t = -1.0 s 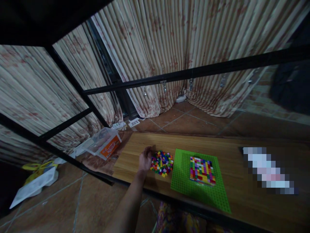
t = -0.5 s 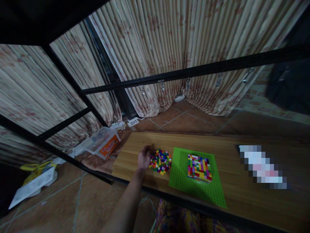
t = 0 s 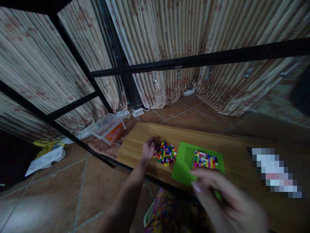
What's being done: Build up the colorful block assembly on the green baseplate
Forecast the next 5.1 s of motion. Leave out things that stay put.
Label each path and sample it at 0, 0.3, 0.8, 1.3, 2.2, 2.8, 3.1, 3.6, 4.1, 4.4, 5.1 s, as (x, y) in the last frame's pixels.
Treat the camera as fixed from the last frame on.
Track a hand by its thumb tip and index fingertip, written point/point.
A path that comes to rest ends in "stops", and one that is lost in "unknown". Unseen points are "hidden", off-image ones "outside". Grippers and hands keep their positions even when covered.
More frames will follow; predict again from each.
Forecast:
small yellow brick: hidden hidden hidden (173, 172) hidden hidden hidden (223, 150) (211, 144) (212, 144) (200, 149)
left hand: (153, 143)/(156, 138) (153, 142)/(157, 138) (153, 142)/(157, 138) (153, 142)/(156, 138) (154, 140)/(155, 137) (201, 178)/(197, 143) (206, 177)/(202, 144) (208, 178)/(204, 145) (208, 177)/(209, 147) (209, 178)/(206, 144) (208, 172)/(195, 150)
right hand: (187, 187)/(183, 180) (170, 173)/(167, 175) (167, 166)/(165, 165) (175, 171)/(171, 172) (229, 187)/(223, 182) (235, 184)/(229, 180) (237, 178)/(230, 176) (226, 148)/(218, 149) (214, 142)/(209, 147) (214, 143)/(209, 146) (201, 151)/(196, 147)

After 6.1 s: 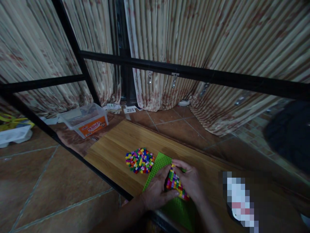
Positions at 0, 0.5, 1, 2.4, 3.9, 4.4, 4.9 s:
left hand: (179, 196)/(173, 167) (179, 197)/(172, 167) (178, 196)/(172, 166) (178, 195)/(179, 178) (174, 195)/(175, 187) (175, 194)/(172, 168) (176, 196)/(171, 166)
right hand: (174, 166)/(171, 161) (172, 167)/(170, 162) (173, 163)/(171, 161) (153, 162)/(152, 158) (151, 158)/(147, 152) (182, 168)/(177, 160) (184, 170)/(179, 168)

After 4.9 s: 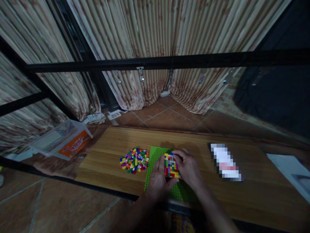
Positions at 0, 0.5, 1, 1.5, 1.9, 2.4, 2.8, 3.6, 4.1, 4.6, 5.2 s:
left hand: (175, 179)/(164, 156) (175, 180)/(164, 157) (176, 181)/(164, 156) (177, 181)/(164, 157) (177, 181)/(164, 156) (176, 181)/(164, 156) (175, 181)/(165, 154) (172, 181)/(169, 154) (136, 185)/(137, 173) (121, 170)/(125, 167) (129, 175)/(129, 175)
right hand: (175, 155)/(171, 154) (172, 155)/(168, 156) (171, 156)/(168, 157) (174, 149)/(171, 151) (168, 150)/(168, 157) (168, 151)/(169, 159) (168, 149)/(171, 160) (166, 152)/(169, 160) (174, 151)/(174, 150) (149, 193)/(144, 192) (151, 191)/(145, 189)

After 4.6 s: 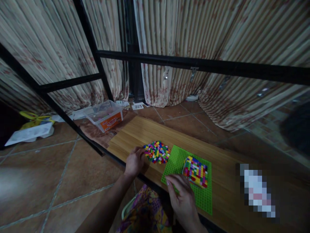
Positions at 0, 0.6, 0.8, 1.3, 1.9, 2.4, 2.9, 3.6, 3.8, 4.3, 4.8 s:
small magenta brick: hidden (152, 161) (164, 172) (175, 179) (192, 159) (191, 158) (191, 159) (192, 157) (191, 159) (192, 159) hidden
left hand: (144, 154)/(147, 153) (153, 160)/(152, 161) (165, 173)/(162, 174) (177, 177)/(174, 179) (185, 157)/(185, 153) (191, 156)/(191, 155) (191, 156)/(192, 156) (192, 153)/(192, 160) (192, 155)/(192, 161) (191, 155)/(193, 160) (141, 150)/(144, 143)
right hand: (170, 183)/(165, 179) (172, 181)/(167, 177) (171, 183)/(165, 176) (178, 182)/(173, 179) (196, 161)/(193, 160) (195, 159)/(194, 160) (195, 159)/(193, 161) (197, 155)/(192, 157) (194, 156)/(191, 159) (195, 157)/(192, 160) (201, 160)/(200, 161)

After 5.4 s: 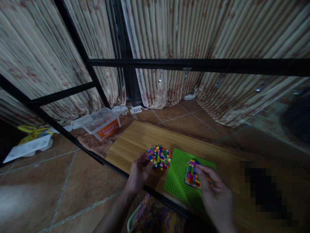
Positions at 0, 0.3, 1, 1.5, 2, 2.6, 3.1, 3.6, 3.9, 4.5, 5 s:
small blue brick: (150, 159) (176, 172) (186, 180) (180, 167) (179, 172) (173, 173) (174, 173) (174, 170) (174, 173) (198, 179) (200, 182)
left hand: (154, 162)/(153, 157) (179, 179)/(177, 170) (190, 184)/(186, 179) (183, 171)/(182, 168) (180, 175)/(183, 172) (173, 174)/(177, 171) (173, 175)/(177, 171) (173, 174)/(176, 169) (174, 175)/(174, 167) (197, 183)/(198, 167) (199, 185)/(201, 168)
right hand: (198, 172)/(195, 168) (181, 179)/(177, 174) (194, 186)/(188, 179) (228, 187)/(221, 184) (222, 179)/(217, 174) (209, 164)/(204, 163) (202, 164)/(200, 163) (202, 164)/(199, 163) (214, 171)/(210, 167) (204, 185)/(198, 178) (206, 187)/(200, 185)

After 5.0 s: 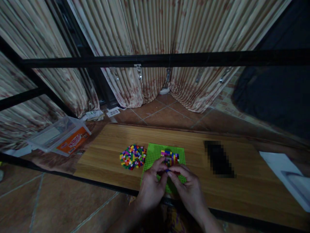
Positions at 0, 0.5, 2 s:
small blue brick: (167, 170) (178, 162) (175, 154)
left hand: (167, 173)/(167, 158) (165, 165)/(165, 155) (173, 151)/(173, 157)
right hand: (170, 174)/(167, 173) (180, 164)/(176, 161) (178, 153)/(176, 151)

